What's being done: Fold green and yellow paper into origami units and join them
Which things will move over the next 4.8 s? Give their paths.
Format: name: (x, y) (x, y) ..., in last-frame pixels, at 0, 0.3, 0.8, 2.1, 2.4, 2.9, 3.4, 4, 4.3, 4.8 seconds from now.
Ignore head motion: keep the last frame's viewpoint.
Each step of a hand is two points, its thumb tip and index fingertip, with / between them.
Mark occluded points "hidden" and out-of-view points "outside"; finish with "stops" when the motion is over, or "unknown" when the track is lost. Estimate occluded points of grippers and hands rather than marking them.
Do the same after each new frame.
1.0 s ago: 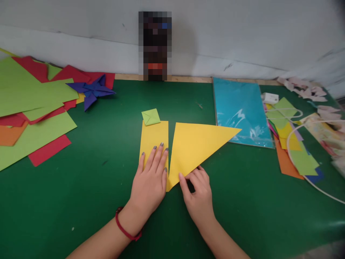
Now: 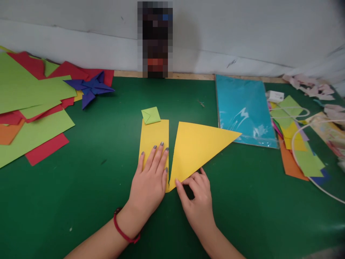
large yellow paper square with diagonal crease: (196, 147) (194, 146) (192, 147) (197, 157) (193, 171) (179, 179) (163, 173) (152, 167) (171, 180) (168, 187)
narrow yellow paper strip: (154, 145) (154, 145) (154, 145) (123, 164) (84, 164) (38, 169) (44, 169) stops
right hand: (179, 183)/(182, 190) (176, 186)/(179, 190) (174, 190)/(175, 194) (180, 197)/(180, 200) (171, 214)/(169, 216) (155, 232)/(154, 232) (154, 234)/(153, 229) (177, 181)/(180, 158) (178, 252)/(156, 201) (193, 214)/(159, 189)

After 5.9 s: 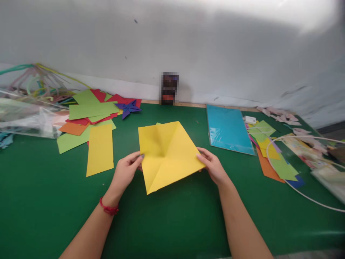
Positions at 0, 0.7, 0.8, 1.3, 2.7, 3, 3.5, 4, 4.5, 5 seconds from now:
large yellow paper square with diagonal crease: (167, 155) (182, 172) (181, 166) (172, 158) (175, 146) (179, 150) (178, 151) (178, 153) (180, 151) (184, 159)
left hand: (145, 156)/(146, 153) (148, 158)/(152, 155) (139, 155)/(140, 147) (183, 185)/(187, 187) (173, 129)/(165, 134) (171, 128)/(168, 126) (171, 125)/(170, 127) (171, 122)/(169, 129) (175, 127)/(173, 128) (174, 129)/(176, 128)
right hand: (197, 156)/(194, 148) (201, 161)/(197, 156) (202, 156)/(197, 151) (193, 154)/(186, 152) (187, 129)/(185, 120) (188, 134)/(185, 123) (186, 139)/(182, 131) (185, 141)/(181, 134) (191, 134)/(187, 127) (195, 134)/(195, 134)

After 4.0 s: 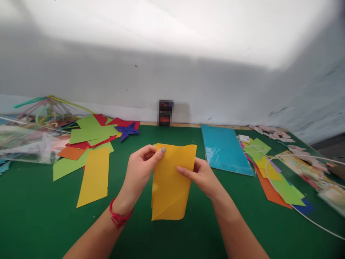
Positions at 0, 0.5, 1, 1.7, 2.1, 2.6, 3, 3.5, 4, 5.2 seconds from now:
large yellow paper square with diagonal crease: (172, 181) (174, 179) (178, 188) (177, 189) stops
left hand: (164, 151)/(164, 156) (168, 155)/(167, 155) stops
right hand: (179, 168)/(175, 160) (184, 161)/(181, 153) (187, 161)/(188, 160) stops

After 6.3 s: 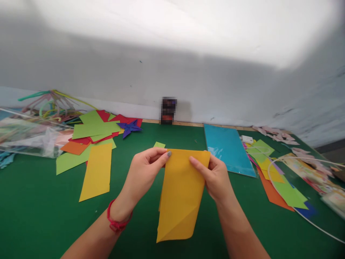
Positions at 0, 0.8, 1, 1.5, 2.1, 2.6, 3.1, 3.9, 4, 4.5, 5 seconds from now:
large yellow paper square with diagonal crease: (181, 194) (181, 192) (181, 192) (181, 191) (181, 191) (181, 192) (181, 191) (173, 194) (173, 200) (172, 207) (166, 205)
left hand: (170, 154)/(173, 154) (170, 153)/(174, 152) (171, 153)/(173, 152) (172, 155)/(172, 154) (172, 155)/(173, 155) (172, 155)/(172, 154) (171, 155)/(172, 155) (168, 154)/(169, 156) (166, 154)/(168, 155) (166, 153)/(167, 154) (173, 164)/(180, 168)
right hand: (191, 159)/(191, 157) (191, 159)/(191, 157) (191, 159)/(192, 157) (192, 159)/(192, 157) (191, 159)/(192, 157) (192, 159)/(192, 157) (191, 160)/(192, 158) (194, 156)/(195, 160) (195, 156)/(193, 159) (198, 155)/(190, 152) (189, 168)/(185, 157)

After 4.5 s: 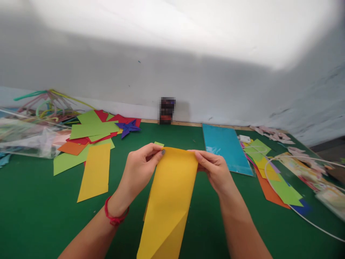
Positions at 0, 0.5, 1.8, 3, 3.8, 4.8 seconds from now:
large yellow paper square with diagonal crease: (170, 206) (164, 204) (160, 204) (162, 184) (163, 184) (166, 178)
left hand: (164, 152)/(165, 153) (171, 164)/(178, 167) (160, 151)/(161, 151) (153, 146)/(153, 146) (149, 143)/(148, 144) (143, 140)/(142, 141)
right hand: (196, 154)/(188, 151) (186, 167)/(183, 156) (179, 162)/(172, 164) (175, 165)/(169, 162) (177, 160)/(176, 168) (174, 163)/(175, 169)

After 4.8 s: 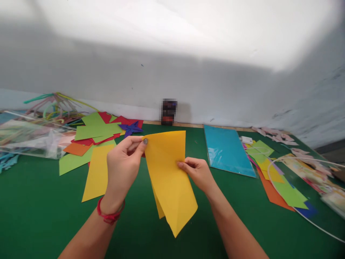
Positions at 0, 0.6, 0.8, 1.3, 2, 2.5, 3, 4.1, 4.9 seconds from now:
large yellow paper square with diagonal crease: (170, 178) (170, 166) (166, 163) (159, 155) (161, 181) (173, 207) (173, 205) (170, 175) (168, 164)
left hand: (148, 141)/(146, 141) (145, 137)/(143, 138) (142, 136)/(140, 136) (133, 133)/(131, 133) (147, 142)/(145, 143) (168, 158)/(167, 160) (166, 156)/(164, 157) (152, 141)/(150, 143) (144, 137)/(142, 138)
right hand: (178, 164)/(178, 169) (182, 158)/(184, 165) (181, 161)/(180, 161) (180, 160)/(182, 167) (192, 155)/(182, 165) (188, 160)/(183, 163) (191, 156)/(185, 164) (181, 163)/(175, 168) (182, 157)/(184, 164)

